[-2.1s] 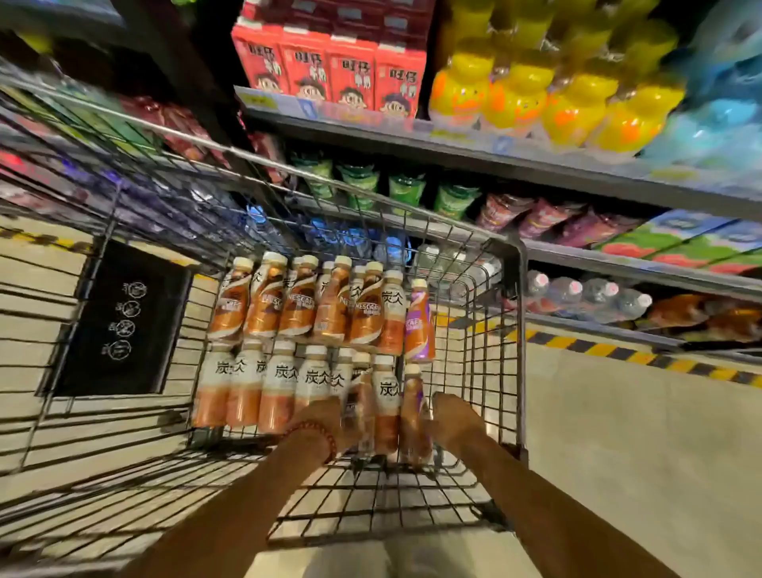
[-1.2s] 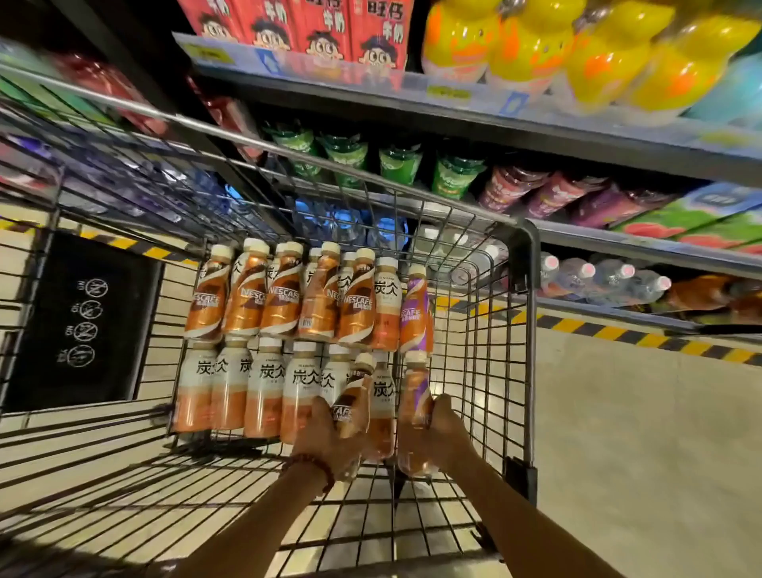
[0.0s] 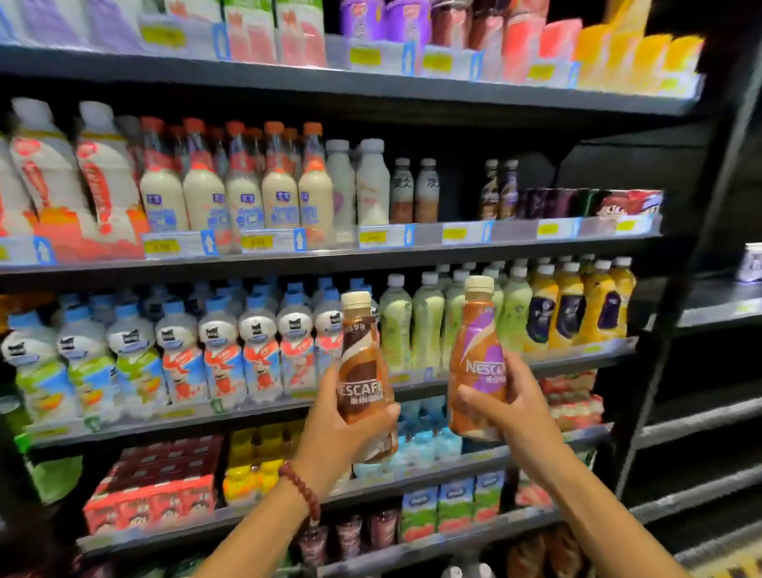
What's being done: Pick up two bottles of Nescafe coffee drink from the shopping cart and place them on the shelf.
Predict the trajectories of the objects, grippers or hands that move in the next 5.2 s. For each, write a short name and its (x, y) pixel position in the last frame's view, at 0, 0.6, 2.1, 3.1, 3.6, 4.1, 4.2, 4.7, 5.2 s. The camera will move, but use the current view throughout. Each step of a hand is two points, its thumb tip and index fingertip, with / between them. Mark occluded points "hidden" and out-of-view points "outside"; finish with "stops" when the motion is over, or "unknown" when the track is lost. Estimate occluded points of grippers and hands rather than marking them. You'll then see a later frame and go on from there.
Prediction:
brown Nescafe coffee bottle: (363, 377) (557, 282) (518, 193) (517, 200) (514, 197) (499, 196) stops
purple-label Nescafe coffee bottle: (477, 360) (665, 270) (551, 191) (550, 197) (543, 196) (523, 194) stops
left hand: (399, 412)/(371, 362) (623, 296)/(585, 269) (553, 204)/(532, 183) (541, 214)/(522, 200) (545, 219)/(538, 217) (524, 224)/(512, 213) (522, 220)/(509, 210) (514, 207)/(503, 198) (506, 246)/(493, 238)
right hand: (451, 393)/(471, 350) (674, 298)/(652, 257) (554, 205)/(559, 187) (564, 206)/(570, 202) (550, 212)/(554, 220) (536, 220)/(529, 216) (541, 217)/(534, 212) (544, 202)/(549, 205) (545, 250)/(561, 249)

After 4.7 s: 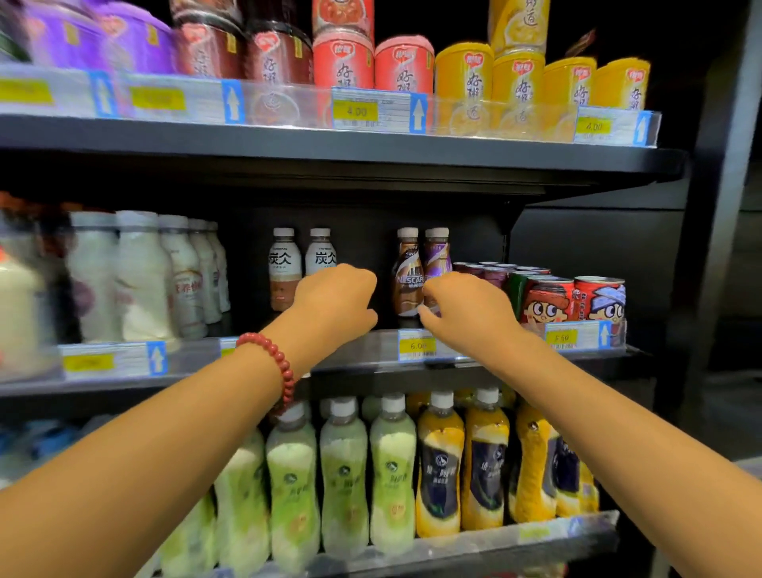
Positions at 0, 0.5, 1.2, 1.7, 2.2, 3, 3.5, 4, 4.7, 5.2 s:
brown Nescafe coffee bottle: hidden hidden outside outside outside outside outside outside (158, 492) (365, 302)
purple-label Nescafe coffee bottle: hidden hidden outside outside outside outside outside outside outside (483, 315)
left hand: (372, 302)/(364, 286) (229, 411)/(217, 389) outside outside outside outside outside outside outside/(114, 474) (407, 368)/(359, 285)
right hand: (415, 296)/(427, 300) (321, 417)/(347, 419) outside outside outside outside outside outside outside/(344, 510) (448, 364)/(480, 291)

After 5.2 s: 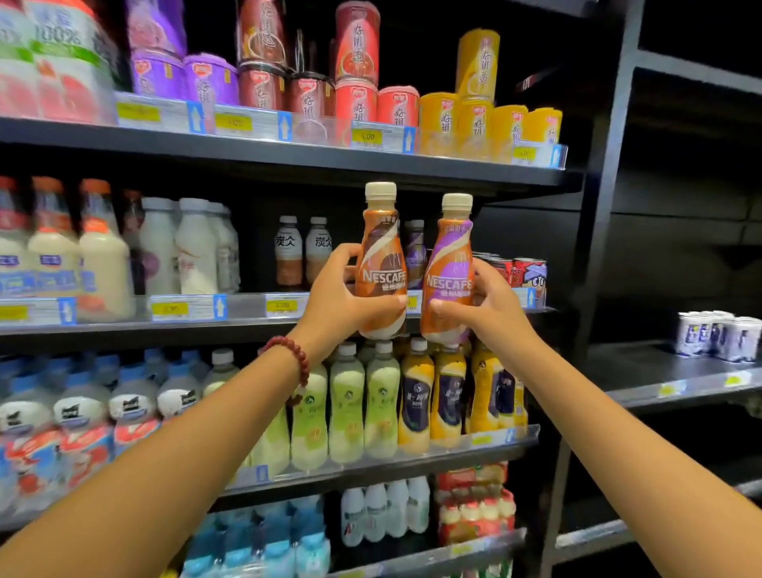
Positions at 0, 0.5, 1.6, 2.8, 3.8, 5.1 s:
brown Nescafe coffee bottle: (381, 262) (402, 229) (402, 262) (398, 257) stops
purple-label Nescafe coffee bottle: (449, 271) (449, 225) (435, 260) (425, 256) stops
left hand: (406, 299)/(377, 252) (421, 259)/(401, 222) (411, 279)/(392, 262) (406, 288)/(399, 278) (301, 366)/(294, 351) outside
right hand: (429, 299)/(447, 259) (430, 250)/(450, 219) (440, 267)/(448, 256) (425, 285)/(428, 284) (346, 368)/(358, 374) outside

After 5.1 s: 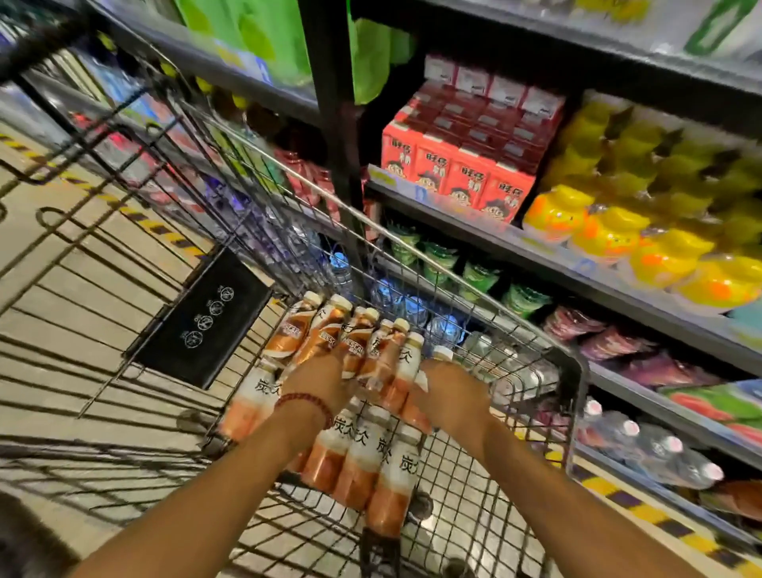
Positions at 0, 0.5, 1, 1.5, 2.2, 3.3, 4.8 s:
brown Nescafe coffee bottle: (355, 343) (354, 341) (358, 344) (394, 303) hidden hidden hidden
brown Nescafe coffee bottle: (385, 356) (384, 345) (394, 353) (471, 310) hidden hidden hidden
left hand: (358, 377)/(348, 348) (356, 362)/(338, 350) (363, 380)/(355, 367) (399, 352)/(390, 316) unknown
right hand: (408, 381)/(416, 383) (362, 348)/(383, 354) (383, 370)/(390, 357) (451, 331)/(482, 273) unknown

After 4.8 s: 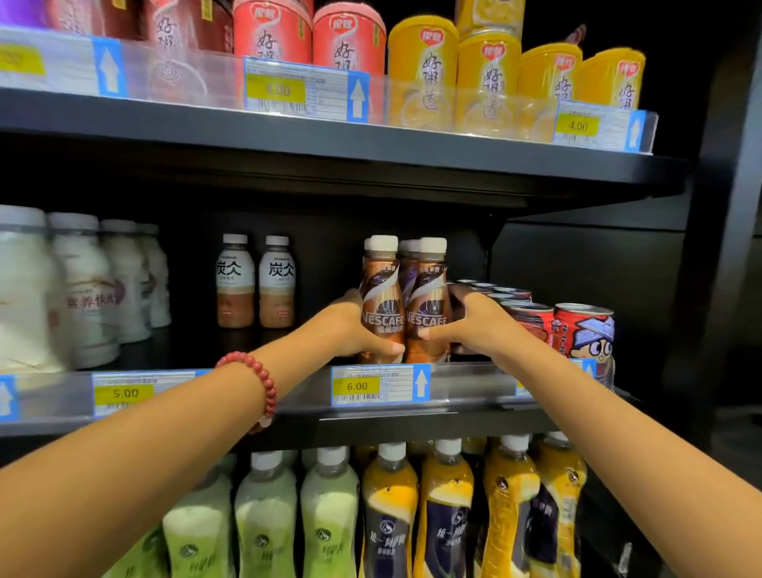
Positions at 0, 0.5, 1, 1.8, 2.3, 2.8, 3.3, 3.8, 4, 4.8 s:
brown Nescafe coffee bottle: (381, 300) (382, 301) (380, 300) (351, 298) stops
brown Nescafe coffee bottle: (429, 301) (427, 302) (423, 301) (402, 300) stops
left hand: (405, 348)/(377, 314) (388, 353)/(363, 341) (379, 347)/(357, 344) (9, 368)/outside unknown
right hand: (417, 334)/(425, 302) (423, 349)/(442, 339) (431, 340)/(442, 327) (112, 378)/(147, 377) unknown

